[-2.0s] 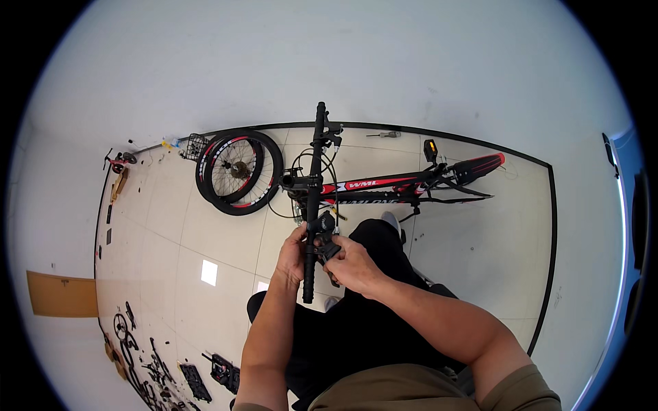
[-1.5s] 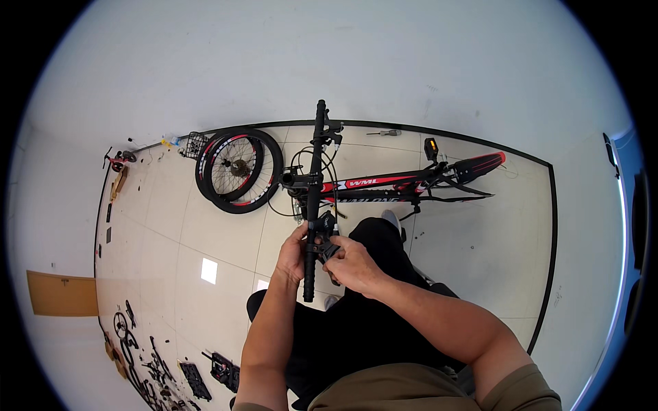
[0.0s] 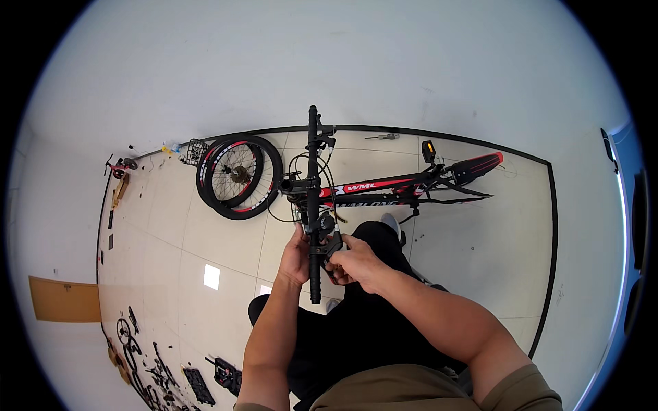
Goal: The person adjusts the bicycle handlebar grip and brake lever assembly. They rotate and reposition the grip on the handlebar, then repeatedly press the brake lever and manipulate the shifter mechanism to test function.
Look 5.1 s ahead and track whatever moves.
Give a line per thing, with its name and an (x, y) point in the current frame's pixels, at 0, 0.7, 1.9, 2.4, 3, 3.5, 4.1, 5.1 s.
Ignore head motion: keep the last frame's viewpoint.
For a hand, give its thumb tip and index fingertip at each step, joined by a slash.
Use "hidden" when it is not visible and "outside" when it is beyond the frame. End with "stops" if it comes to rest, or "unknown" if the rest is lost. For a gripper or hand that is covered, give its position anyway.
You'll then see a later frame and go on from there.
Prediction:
right hand: (333, 261)/(330, 249) (331, 263)/(330, 252) (330, 262)/(330, 255) (329, 262)/(327, 255) (334, 257)/(335, 238) (325, 231)/(328, 236) (327, 233)/(327, 236) (330, 230)/(329, 230)

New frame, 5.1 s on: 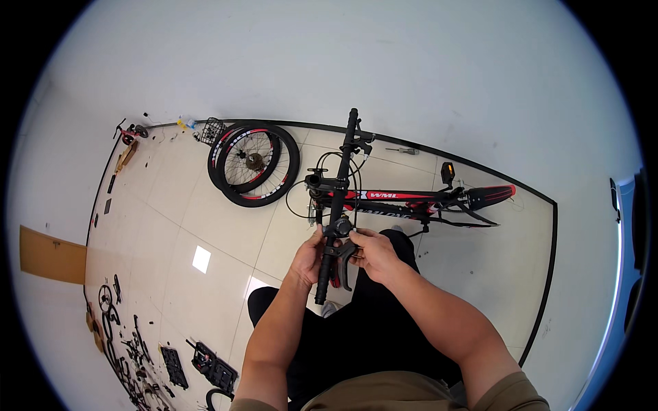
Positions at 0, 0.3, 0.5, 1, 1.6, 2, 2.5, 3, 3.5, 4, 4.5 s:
left hand: (318, 224)/(337, 230) (317, 224)/(335, 231) (317, 224)/(335, 232) (316, 224)/(336, 231) (317, 221)/(335, 232) (318, 227)/(336, 232) (315, 230)/(332, 230) (314, 231)/(331, 232) (315, 227)/(336, 239) (329, 224)/(346, 236) (335, 225)/(349, 235)
right hand: (352, 232)/(349, 232) (351, 234)/(348, 235) (351, 233)/(348, 234) (351, 232)/(347, 234) (352, 232)/(347, 234) (351, 232)/(347, 233) (351, 230)/(347, 227) (349, 235)/(351, 228) (357, 254)/(353, 244) (366, 255)/(362, 241) (348, 232)/(353, 247)

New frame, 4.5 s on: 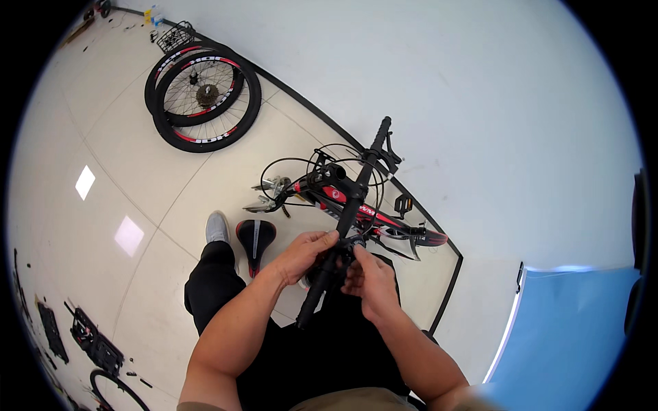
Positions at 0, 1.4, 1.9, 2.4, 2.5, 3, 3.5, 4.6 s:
left hand: (335, 232)/(343, 247) (337, 230)/(336, 245) (335, 226)/(337, 247) (339, 229)/(334, 250) (335, 226)/(334, 249) (343, 245)/(336, 248) stops
right hand: (358, 249)/(353, 264) (343, 260)/(342, 253) (346, 261)/(355, 239) (353, 265)/(352, 242) (351, 265)/(353, 243) (348, 269)/(355, 243) (351, 268)/(356, 243) (348, 266)/(358, 230)

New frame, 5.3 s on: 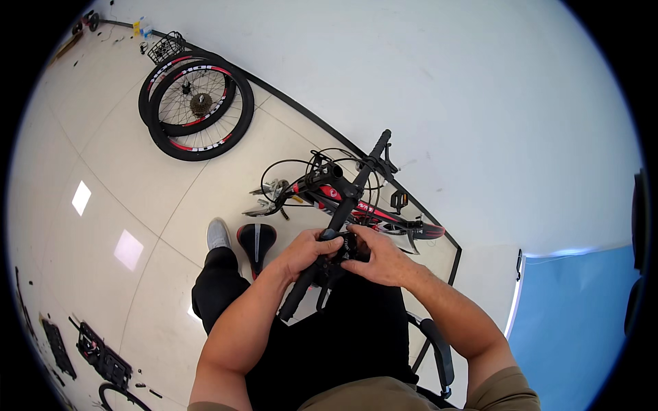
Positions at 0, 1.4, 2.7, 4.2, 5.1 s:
black brake lever and shifter assembly: (334, 271) (333, 268) (333, 268) (326, 260) (331, 256)
left hand: (342, 240)/(339, 245) (306, 223)/(321, 238) (308, 218)/(308, 230) (298, 215)/(310, 232) (323, 250)/(302, 227)
right hand: (347, 266)/(350, 233) (409, 274)/(417, 257) (393, 277)/(392, 259) (351, 245)/(340, 237) (342, 234)/(336, 226)

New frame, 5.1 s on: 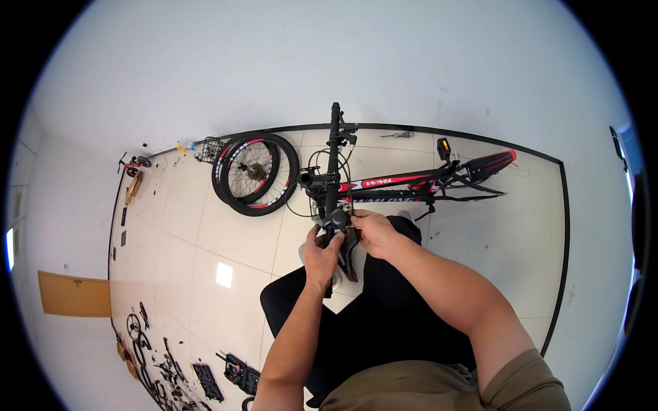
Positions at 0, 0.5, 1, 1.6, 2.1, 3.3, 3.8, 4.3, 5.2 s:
right hand: (351, 216)/(344, 213) (353, 218)/(346, 215) (350, 224)/(345, 221) (347, 228)/(345, 219) stops

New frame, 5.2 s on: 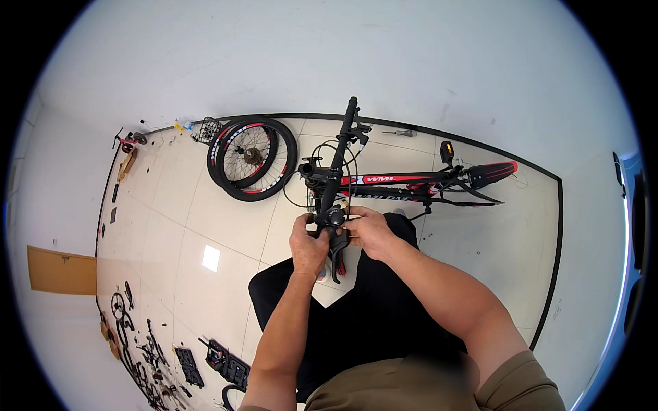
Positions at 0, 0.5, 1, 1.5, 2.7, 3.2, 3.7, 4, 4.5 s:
left hand: (326, 228)/(312, 216) (326, 228)/(311, 214) (329, 235)/(311, 218) (327, 230)/(309, 226) (325, 231)/(313, 230) (320, 214)/(330, 224) stops
right hand: (345, 225)/(340, 213) (346, 223)/(342, 213) (346, 225)/(341, 212) (344, 225)/(339, 214) (343, 224)/(338, 218) (324, 234)/(341, 218) (331, 232)/(345, 219) (338, 232)/(346, 224) (339, 220)/(341, 220)

